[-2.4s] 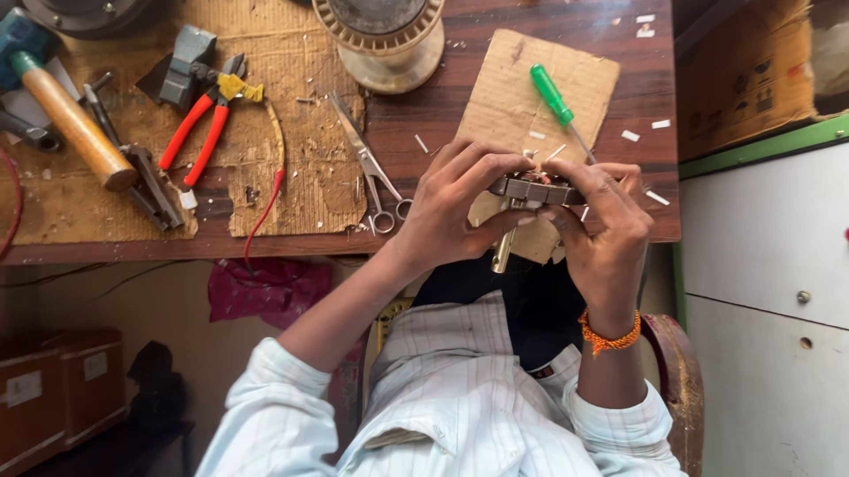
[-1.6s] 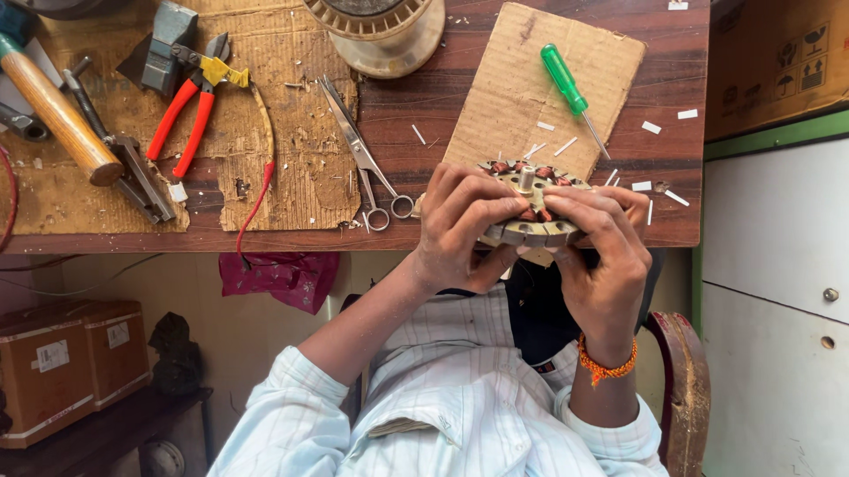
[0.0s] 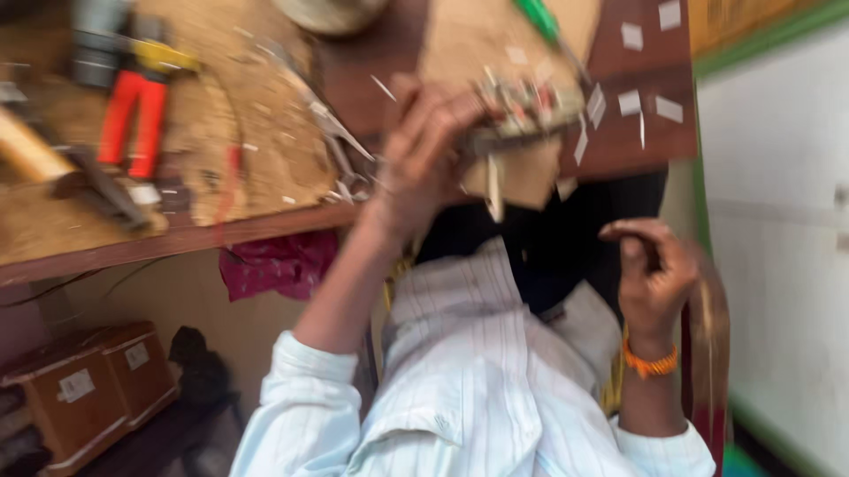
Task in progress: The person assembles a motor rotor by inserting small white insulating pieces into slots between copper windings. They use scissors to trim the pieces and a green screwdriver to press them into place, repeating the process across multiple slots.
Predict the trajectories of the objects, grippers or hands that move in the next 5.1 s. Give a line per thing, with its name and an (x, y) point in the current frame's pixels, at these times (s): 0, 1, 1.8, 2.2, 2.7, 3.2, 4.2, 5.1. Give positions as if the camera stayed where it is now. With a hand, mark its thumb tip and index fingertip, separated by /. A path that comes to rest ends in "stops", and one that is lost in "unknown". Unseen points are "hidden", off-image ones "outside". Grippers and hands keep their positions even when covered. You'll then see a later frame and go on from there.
motor rotor with copper windings and shaft: (517, 122) (487, 71) (514, 51) stops
left hand: (486, 144)/(488, 105) (505, 126)/(471, 14) (494, 225)/(493, 225) (454, 156)/(466, 159) (449, 162)/(450, 158) (327, 238)/(347, 147) (102, 60)/(102, 42) (91, 189)/(85, 185)
right hand: (622, 229)/(618, 219) (589, 266)/(631, 240) (611, 173)/(604, 162) (631, 105)/(624, 91) outside outside (714, 91)/(714, 87) (455, 64)/(454, 67)

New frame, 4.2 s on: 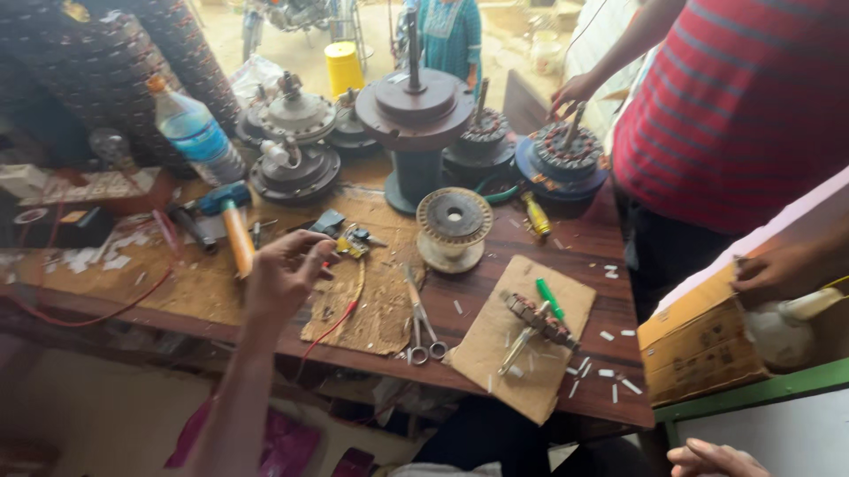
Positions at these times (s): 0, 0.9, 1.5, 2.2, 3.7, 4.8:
steel scissors: (418, 313) (418, 313) (418, 313) (410, 296) (604, 392) (602, 446)
small white roll of insulating strip: (275, 308) (275, 308) (306, 299) (433, 417) (467, 345) (512, 386)
left hand: (327, 242)/(330, 235) (248, 295)/(247, 292) (309, 311)/(306, 289) (435, 424)/(431, 412) (463, 354)/(469, 340) (511, 400)/(513, 383)
right hand: (679, 423)/(679, 420) (504, 316)/(503, 317) (596, 449)/(594, 435) (404, 335)/(419, 291) (514, 407)/(522, 382) (516, 396)/(536, 394)

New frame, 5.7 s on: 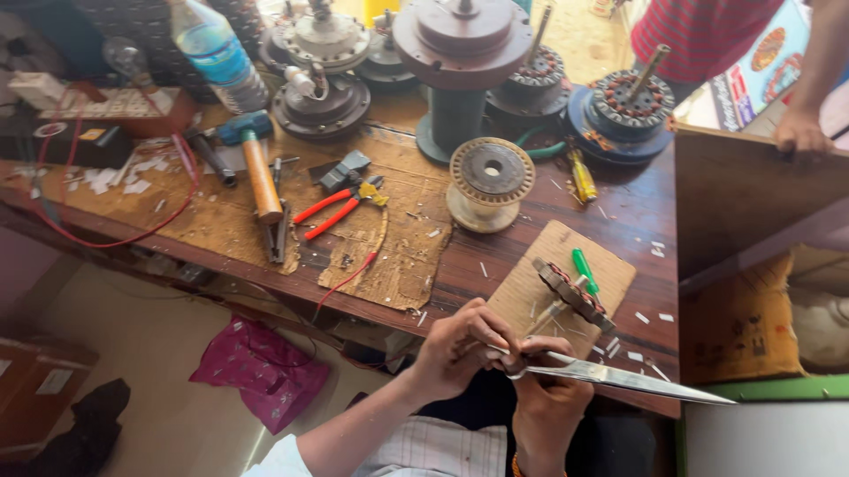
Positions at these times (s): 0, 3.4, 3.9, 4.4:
steel scissors: (593, 374) (703, 393) (705, 396) (743, 404)
right hand: (505, 354)/(521, 347) (711, 402)/(710, 412) (705, 391)/(707, 380) (680, 410)/(687, 377)

